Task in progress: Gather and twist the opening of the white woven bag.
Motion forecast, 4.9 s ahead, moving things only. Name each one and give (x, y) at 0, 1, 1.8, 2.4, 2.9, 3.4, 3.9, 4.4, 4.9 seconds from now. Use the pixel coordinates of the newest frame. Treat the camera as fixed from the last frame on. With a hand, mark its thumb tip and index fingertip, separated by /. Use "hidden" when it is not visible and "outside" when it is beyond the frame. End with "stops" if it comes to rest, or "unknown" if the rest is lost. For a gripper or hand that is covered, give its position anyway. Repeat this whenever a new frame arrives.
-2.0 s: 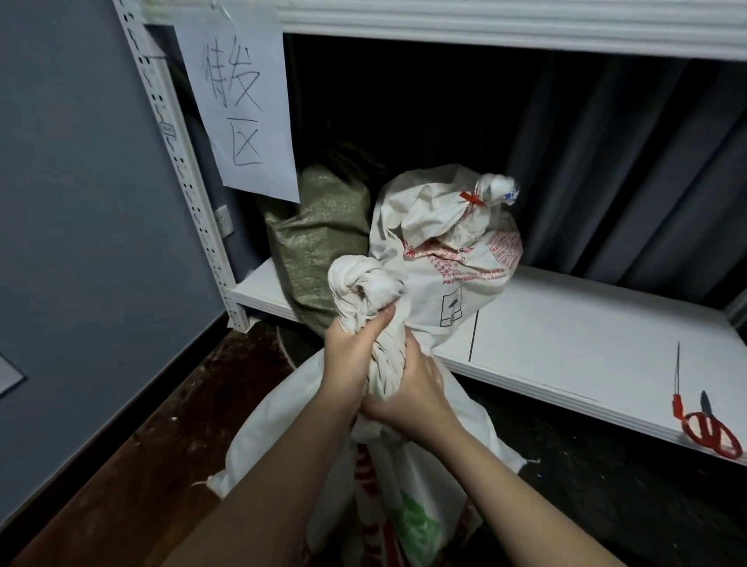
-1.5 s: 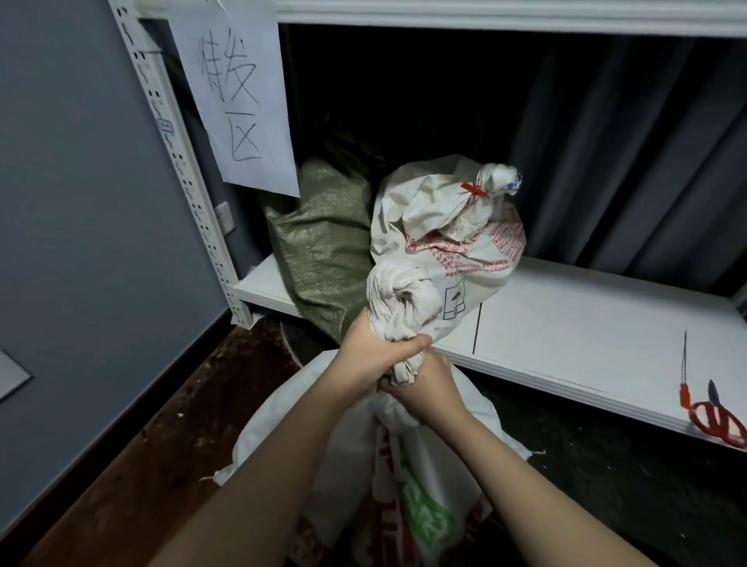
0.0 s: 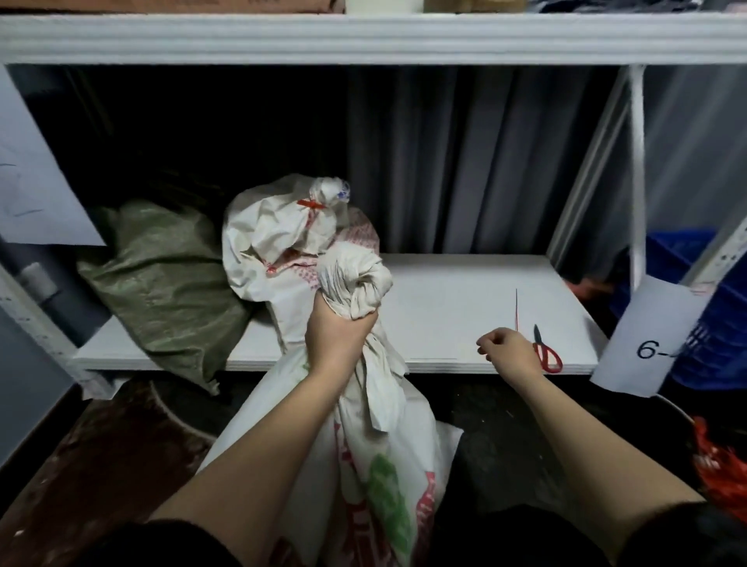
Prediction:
white woven bag with red and green print: (356, 433) (386, 382) (310, 450) (289, 466) (295, 469) (283, 471) (285, 474) (274, 474) (271, 476)
red zip tie: (516, 320) (492, 327) (331, 332) (327, 347) (219, 338) (294, 366) (316, 356) (298, 362) (296, 363)
left hand: (379, 304)/(354, 287) (399, 336)/(380, 326) (307, 353)/(294, 328) (307, 357)/(284, 327) (303, 348)/(278, 335) (283, 346)/(261, 333) (263, 360)/(257, 318) (258, 341)/(250, 340) (240, 355)/(235, 327)
right hand: (482, 342)/(476, 347) (505, 348)/(509, 344) (337, 326)/(326, 340) (333, 344)/(322, 359) (309, 354)/(322, 356) (261, 364)/(293, 355) (289, 345)/(309, 353) (259, 359)/(298, 348) (263, 354)/(291, 342)

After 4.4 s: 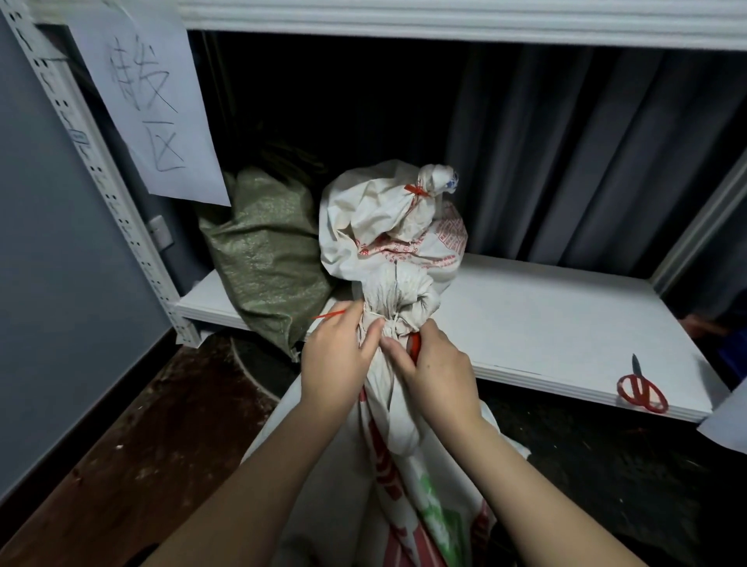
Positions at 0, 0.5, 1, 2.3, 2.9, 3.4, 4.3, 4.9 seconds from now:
white woven bag with red and green print: (383, 450) (379, 451) (373, 436) (377, 436) (377, 441) (391, 450) stops
red zip tie: (414, 344) (412, 344) (415, 342) (419, 352) (420, 350) (420, 343) (427, 333) (426, 334)
left hand: (381, 316)/(365, 314) (360, 327)/(358, 298) (335, 304)/(340, 292) (405, 303)/(422, 276) (382, 306)/(382, 307) (379, 344)/(382, 366) (389, 326)/(405, 336) (395, 325)/(405, 332)
right hand: (381, 334)/(411, 330) (382, 329)/(404, 323) (383, 336)/(411, 339) (389, 350)/(408, 339) (383, 328)/(406, 327) (387, 331)/(418, 333) (418, 333)/(423, 332) (418, 340)/(422, 338)

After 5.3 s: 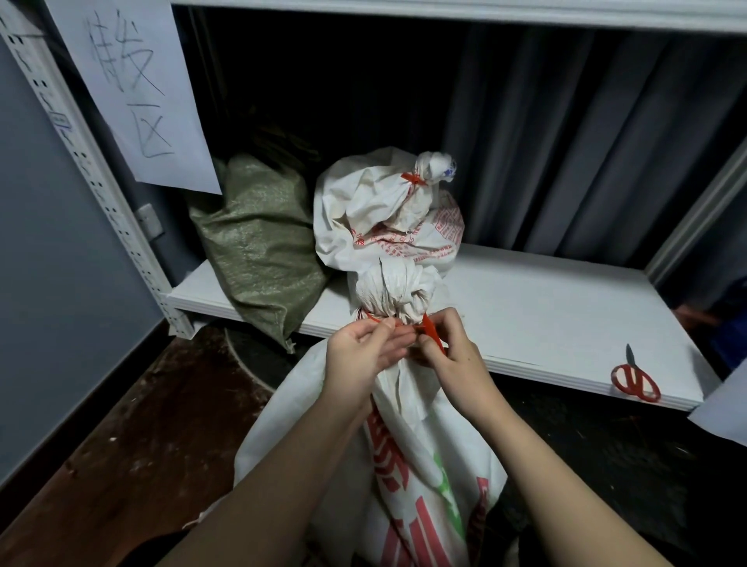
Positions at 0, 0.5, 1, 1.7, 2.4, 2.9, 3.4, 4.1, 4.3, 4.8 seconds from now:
red zip tie: (426, 326) (423, 326) (419, 328) (408, 333) (398, 331) (393, 334) (391, 333) (389, 331) (388, 332) (385, 345)
left hand: (393, 317)/(402, 323) (392, 318)/(401, 323) (388, 320)/(400, 335) (381, 319)/(390, 338) (390, 324)/(393, 345) (387, 324)/(390, 327) (378, 321)/(383, 324) (379, 321)/(380, 327) (376, 320)/(379, 329) (387, 334)/(385, 349)
right hand: (417, 334)/(423, 333) (416, 335)/(422, 333) (408, 337)/(417, 334) (410, 322)/(408, 341) (405, 325)/(405, 347) (403, 329)/(394, 351) (403, 329)/(393, 344) (398, 323)/(400, 347) (395, 325)/(392, 353) (393, 329)/(391, 357)

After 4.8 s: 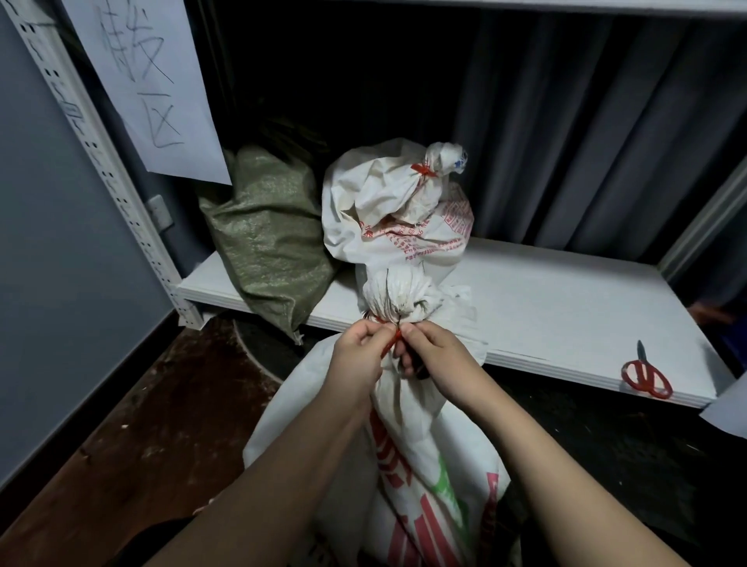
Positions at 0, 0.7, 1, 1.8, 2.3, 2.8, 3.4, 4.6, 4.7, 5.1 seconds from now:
red zip tie: (394, 336) (394, 329) (398, 332) (403, 319) (405, 325) (402, 320) (405, 318) (412, 332) (413, 331) (401, 325)
left hand: (397, 324)/(395, 340) (387, 314)/(389, 323) (392, 320)/(390, 325) (400, 324)/(392, 327) (407, 329)/(401, 336) (399, 323)/(391, 333) (402, 321)/(396, 326) (405, 333)/(402, 339) (404, 330)/(403, 336) (397, 326)/(394, 327)
right hand: (402, 320)/(400, 348) (403, 326)/(399, 350) (403, 321)/(396, 351) (410, 323)/(407, 339) (415, 328)/(408, 337) (417, 328)/(419, 354) (415, 323)/(428, 337) (419, 334)/(424, 352) (419, 335)/(421, 353) (408, 335)/(414, 348)

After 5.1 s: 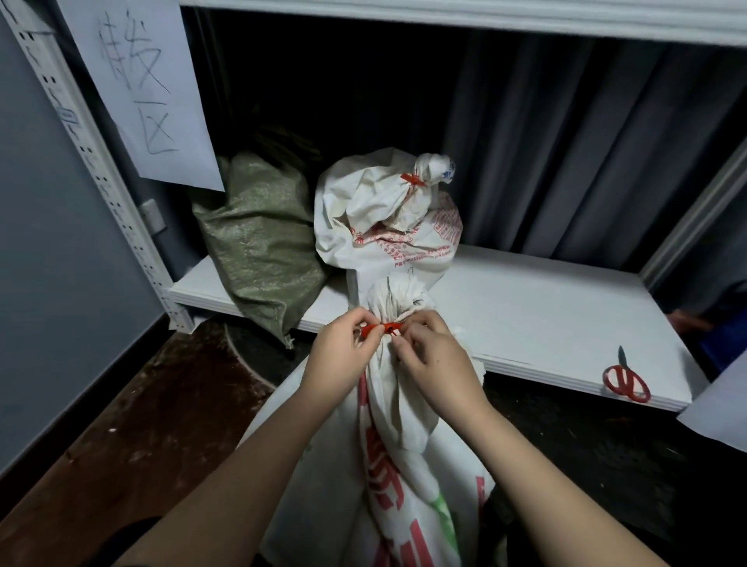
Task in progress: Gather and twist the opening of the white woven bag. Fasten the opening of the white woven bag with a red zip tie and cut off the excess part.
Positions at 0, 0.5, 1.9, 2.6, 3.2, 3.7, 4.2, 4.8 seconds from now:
white woven bag with red and green print: (373, 442) (377, 450) (398, 406) (398, 441) (375, 459) (377, 457) (372, 459) (367, 458)
red zip tie: (388, 329) (394, 333) (458, 314) (394, 312) (343, 328) (321, 340) (312, 349) (304, 357)
red-handled scissors: (624, 378) (624, 378) (623, 372) (521, 307) (389, 345) (407, 378) (386, 362) (357, 351)
left hand: (384, 330)/(381, 331) (417, 338)/(424, 349) (485, 322)/(483, 325) (423, 317)/(426, 317) (367, 334)/(373, 340) (338, 349)/(343, 353) (327, 355)/(330, 362) (324, 367)/(327, 374)
right hand: (394, 339)/(400, 351) (416, 380)/(408, 336) (621, 394)/(622, 389) (527, 325)/(517, 347) (384, 370)/(406, 356) (385, 388)/(401, 390) (363, 362)/(402, 384) (339, 350)/(371, 374)

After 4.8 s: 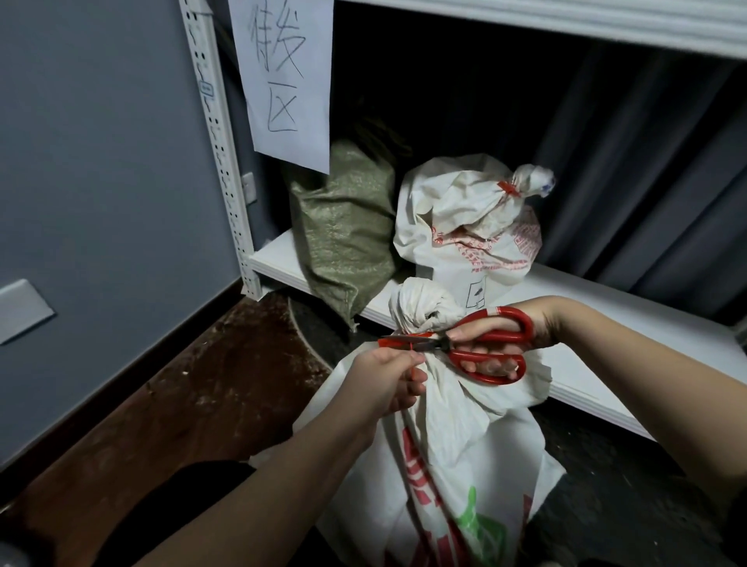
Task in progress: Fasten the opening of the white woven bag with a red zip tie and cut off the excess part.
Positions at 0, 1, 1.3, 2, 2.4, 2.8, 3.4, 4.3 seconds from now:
white woven bag with red and green print: (430, 450) (432, 440) (438, 446) (485, 408) stops
red zip tie: (399, 340) (420, 327) (425, 331) (425, 331) (425, 331) hidden hidden hidden
red-handled scissors: (467, 344) (470, 338) (486, 351) outside outside outside outside outside
red zip tie tail piece: hidden hidden (423, 346) (713, 360) outside hidden hidden hidden
left hand: (423, 353)/(427, 360) (419, 350)/(423, 355) (425, 351)/(432, 359) (724, 368)/(730, 371) outside outside outside outside
right hand: (445, 339)/(467, 369) (442, 349)/(471, 362) (461, 370)/(484, 377) (696, 376)/(718, 375) outside outside outside outside

